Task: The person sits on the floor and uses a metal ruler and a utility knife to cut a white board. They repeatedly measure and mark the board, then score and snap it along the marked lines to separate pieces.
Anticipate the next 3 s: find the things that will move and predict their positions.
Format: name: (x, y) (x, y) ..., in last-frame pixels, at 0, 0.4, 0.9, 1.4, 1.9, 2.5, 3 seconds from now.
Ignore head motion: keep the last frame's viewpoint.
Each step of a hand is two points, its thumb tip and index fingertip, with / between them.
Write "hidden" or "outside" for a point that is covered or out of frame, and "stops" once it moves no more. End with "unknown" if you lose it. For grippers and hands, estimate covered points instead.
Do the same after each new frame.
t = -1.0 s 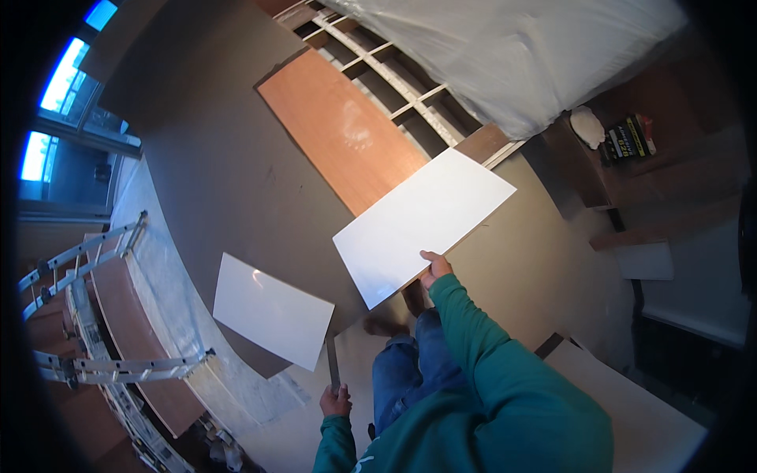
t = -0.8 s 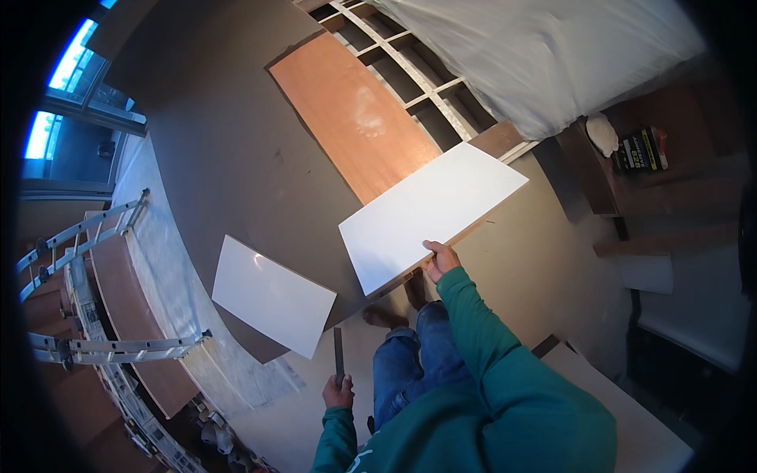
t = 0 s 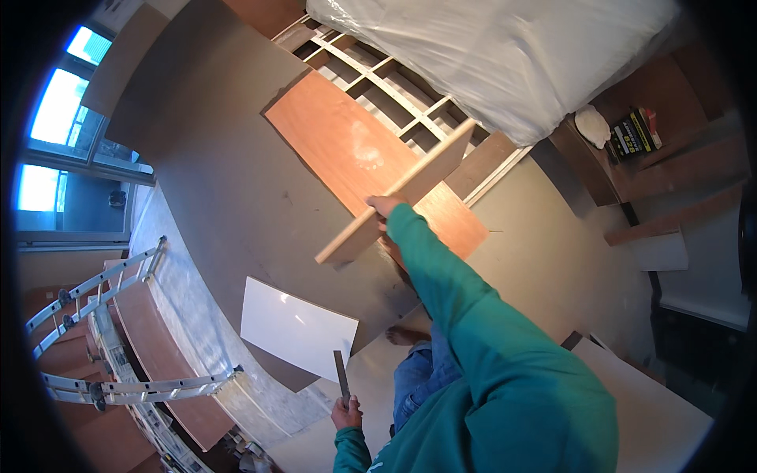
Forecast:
white laminated wooden board: (402, 193) (432, 214) (512, 221) (560, 324) (561, 339) (564, 255) (562, 235)
metal ruler: (344, 388) (341, 397) (276, 339) (507, 277) (535, 313) (551, 246) (548, 240)
left hand: (353, 396)/(354, 403) (349, 405)/(348, 412) (292, 353)/(294, 354) (554, 270)/(516, 262) (549, 317)/(537, 326) (560, 264)/(552, 274) (560, 252)/(555, 253)
right hand: (369, 197)/(378, 203) (453, 180)/(454, 184) (522, 237)/(521, 232) (550, 363)/(573, 344) (551, 369)/(563, 352) (590, 298)/(602, 285) (598, 138)/(607, 139)

